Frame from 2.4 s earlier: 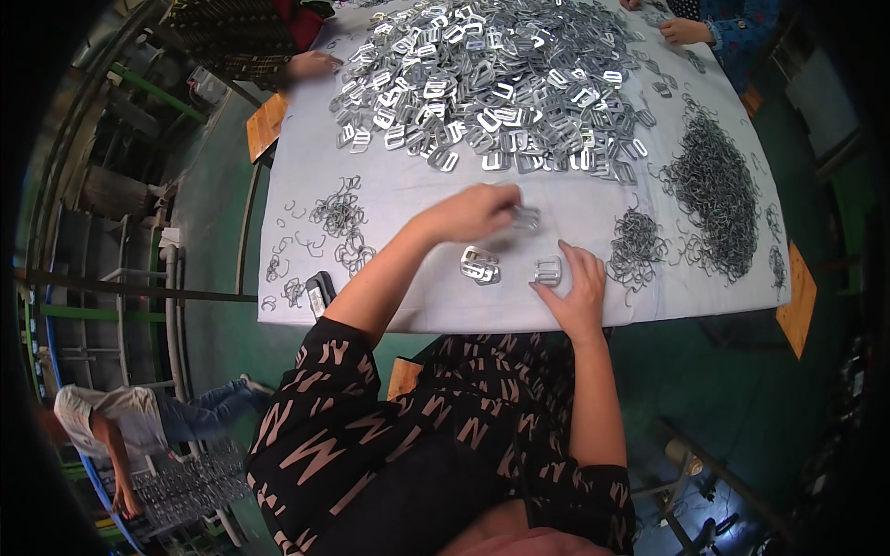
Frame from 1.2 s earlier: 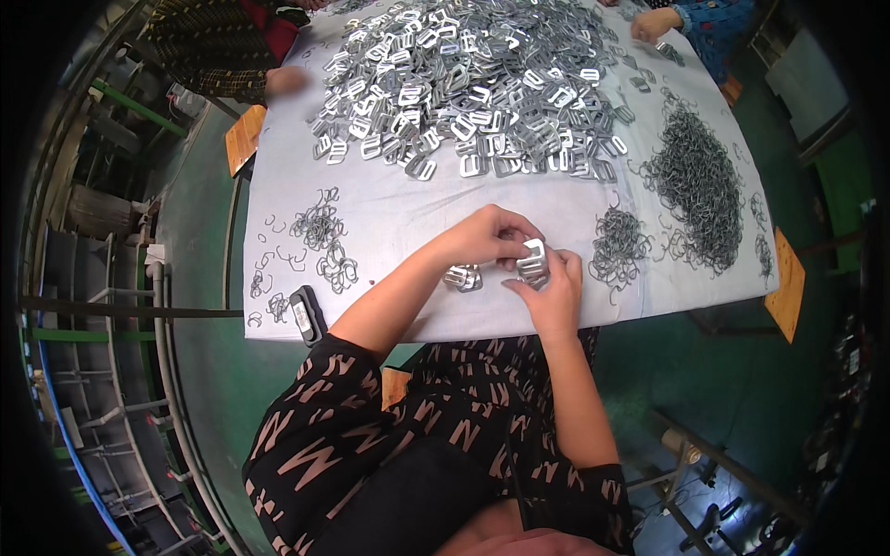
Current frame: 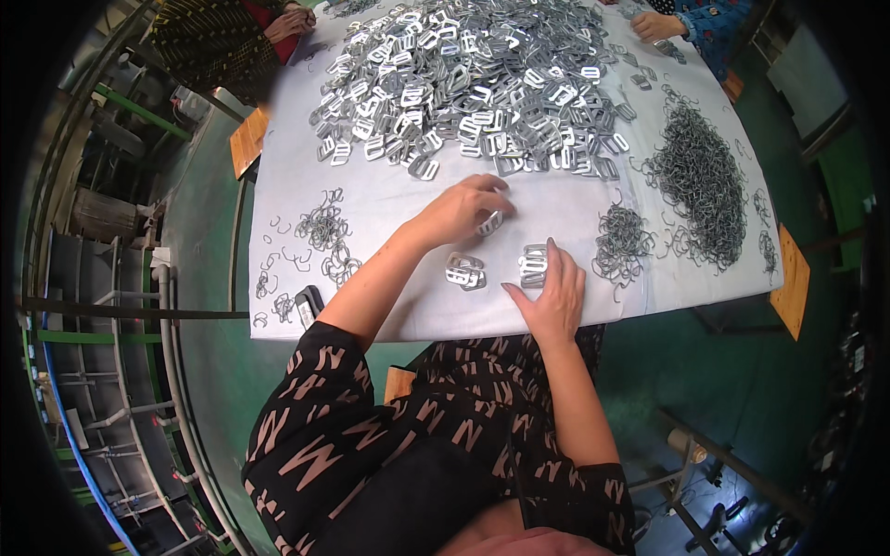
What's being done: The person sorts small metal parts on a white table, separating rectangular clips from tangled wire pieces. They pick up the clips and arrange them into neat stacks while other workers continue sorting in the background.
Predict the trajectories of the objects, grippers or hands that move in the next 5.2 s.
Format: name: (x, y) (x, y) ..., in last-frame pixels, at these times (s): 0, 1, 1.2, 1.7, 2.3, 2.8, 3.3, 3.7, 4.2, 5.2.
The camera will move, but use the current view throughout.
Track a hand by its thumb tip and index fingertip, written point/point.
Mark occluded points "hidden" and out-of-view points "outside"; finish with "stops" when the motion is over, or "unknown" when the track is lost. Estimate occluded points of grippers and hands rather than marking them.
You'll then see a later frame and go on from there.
rectangular metal clip: (489, 222) (456, 249) (456, 249) (456, 249) (456, 249) (456, 249) (456, 249) (456, 249) hidden hidden
rectangular metal clip: hidden (436, 176) (438, 177) (497, 252) hidden hidden hidden hidden hidden hidden
left hand: (487, 212)/(504, 205) (434, 178)/(426, 168) (438, 177)/(435, 169) (494, 233)/(494, 238) (524, 226)/(538, 226) (445, 162)/(439, 153) (551, 222)/(564, 214) (524, 162)/(539, 144) (532, 217)/(531, 189) (484, 202)/(473, 193)
right hand: (509, 286)/(552, 241) (512, 286)/(550, 243) (512, 286)/(550, 243) (511, 285)/(552, 242) (513, 284)/(562, 241) (515, 263)/(525, 239) (532, 269)/(576, 229) (532, 266)/(543, 241) (534, 268)/(560, 236) (532, 269)/(562, 229)

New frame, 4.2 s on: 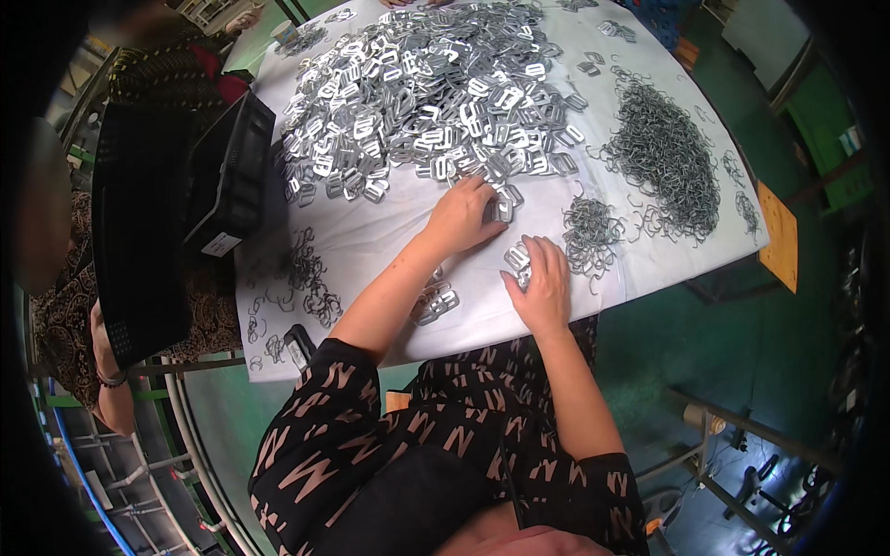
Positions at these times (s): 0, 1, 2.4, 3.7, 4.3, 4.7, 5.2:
rectangular metal clip: hidden hidden hidden hidden hidden (455, 184) (475, 214)
left hand: (498, 225)/(493, 197) (448, 219)/(436, 211) (492, 211)/(490, 181) (515, 212)/(510, 187) (474, 190)/(477, 155) (462, 207)/(459, 184) (475, 234)/(468, 204)
right hand: (508, 275)/(527, 239) (506, 276)/(528, 232) (506, 275)/(529, 230) (507, 272)/(552, 222) stops

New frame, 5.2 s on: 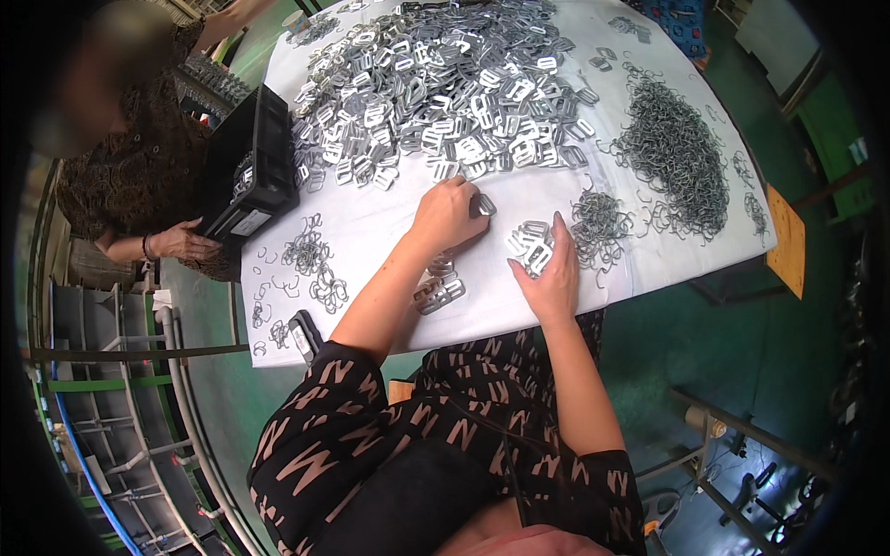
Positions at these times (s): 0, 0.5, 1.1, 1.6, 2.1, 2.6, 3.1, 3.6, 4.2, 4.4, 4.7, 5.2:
rectangular metal clip: hidden (450, 169) (529, 225) hidden hidden hidden hidden hidden hidden hidden hidden hidden
rectangular metal clip: hidden hidden hidden (474, 183) (483, 198) (480, 199) (481, 204) (479, 221) (537, 249) hidden hidden hidden
rectangular metal clip: hidden hidden hidden hidden hidden hidden hidden (467, 188) (467, 188) (473, 184) (464, 188) (478, 212)
left hand: (483, 224)/(476, 195) (454, 177)/(448, 166) (531, 223)/(531, 209) (481, 202)/(481, 173) (483, 212)/(485, 181) (494, 214)/(488, 191) (483, 215)/(482, 194) (477, 244)/(469, 216) (517, 255)/(537, 224) (485, 205)/(488, 177) (472, 197)/(469, 187) (473, 227)/(477, 208)
right hand: (516, 262)/(559, 214) (517, 263)/(538, 227) (514, 260)/(550, 218) (513, 262)/(536, 228) (512, 263)/(558, 216) (517, 262)/(545, 220) (515, 262)/(547, 222) (514, 262)/(549, 223) (515, 262)/(562, 218) (519, 262)/(548, 228) (523, 260)/(550, 234) (528, 257)/(558, 230)

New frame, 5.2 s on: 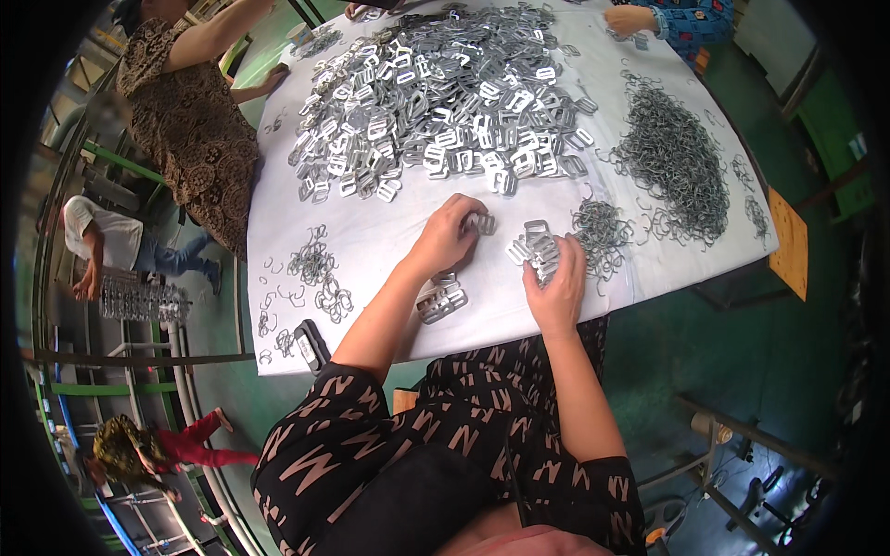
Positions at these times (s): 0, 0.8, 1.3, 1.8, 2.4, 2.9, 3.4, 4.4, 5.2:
rectangular metal clip: hidden (503, 181) (501, 179) (519, 221) hidden hidden hidden hidden hidden
left hand: (475, 238)/(479, 218) (475, 241)/(473, 208) (503, 188)/(498, 168) (528, 229)/(533, 223) (471, 291)/(468, 268) (474, 289)/(467, 265) (474, 290)/(468, 265) (456, 277)/(454, 264) (301, 51)/(306, 57)

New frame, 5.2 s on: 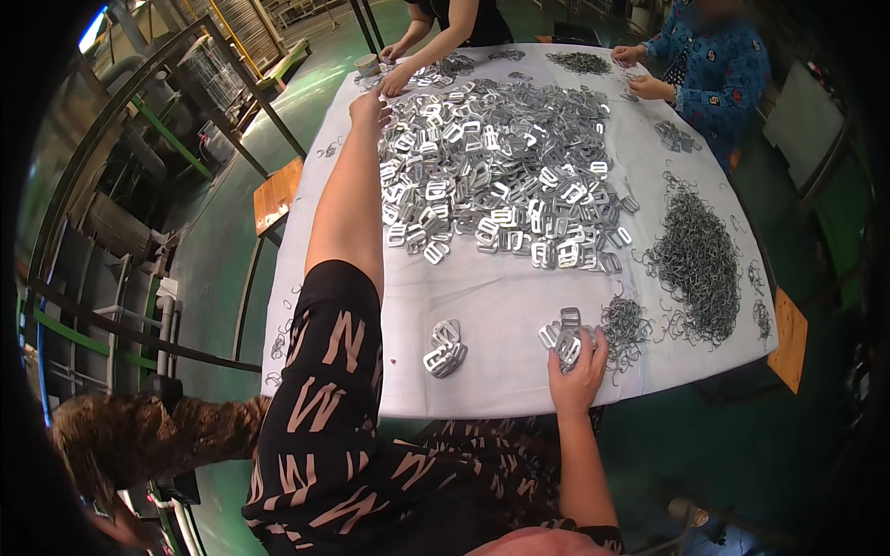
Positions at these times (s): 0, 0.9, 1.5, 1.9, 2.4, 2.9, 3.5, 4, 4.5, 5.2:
left hand: (376, 88)/(379, 95) (420, 99)/(414, 76) (427, 99)/(425, 78) (423, 98)/(424, 104) (417, 103)/(413, 79) (416, 102)/(412, 70) (417, 108)/(414, 99) (413, 112)/(409, 105) (420, 74)/(383, 76) (400, 61)/(402, 64)
right hand: (554, 354)/(582, 331) (547, 359)/(571, 334) (548, 358)/(567, 334) (550, 357)/(570, 333) (550, 355)/(573, 332) (549, 357)/(573, 335) (552, 354)/(576, 333) (547, 356)/(577, 334) (551, 386)/(587, 361) (562, 383)/(589, 362)

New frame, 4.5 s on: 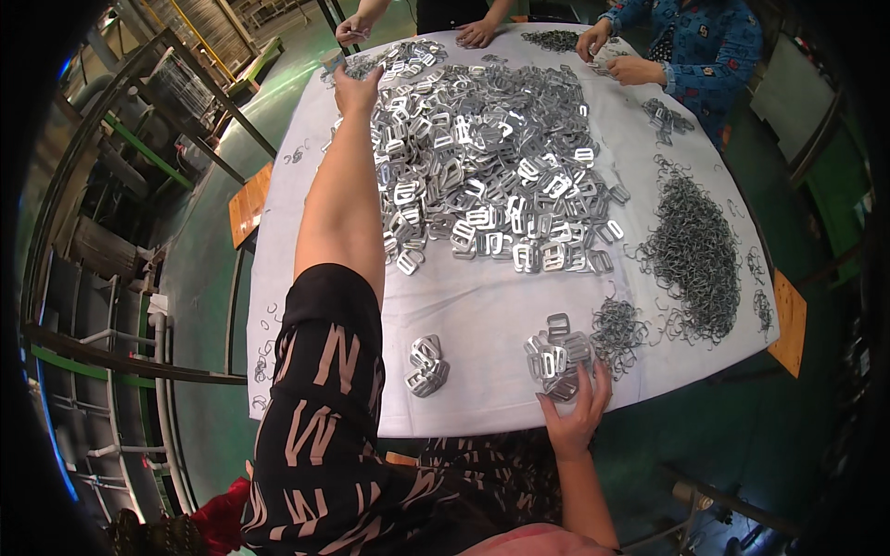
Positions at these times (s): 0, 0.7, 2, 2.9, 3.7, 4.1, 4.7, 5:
small bunch of metal clips: (427, 366) (427, 366) (435, 360) (375, 169) (386, 55) hidden hidden hidden
handful of loose metal clips: hidden hidden hidden hidden hidden (560, 258) (577, 259) (540, 260)
left hand: (381, 64)/(342, 71) (357, 52)/(361, 55) (461, 375)/(446, 343) (352, 141)/(360, 153) (350, 39)/(371, 45) (404, 2)/(392, 13) (595, 276)/(607, 255) (549, 283)/(560, 264)
right hand: (541, 395)/(578, 369) (552, 393)/(580, 369) (557, 381)/(585, 358) (532, 372)/(563, 347) (529, 383)/(558, 357) (530, 387)/(565, 359) (526, 379)/(568, 351) (522, 373)/(573, 339)

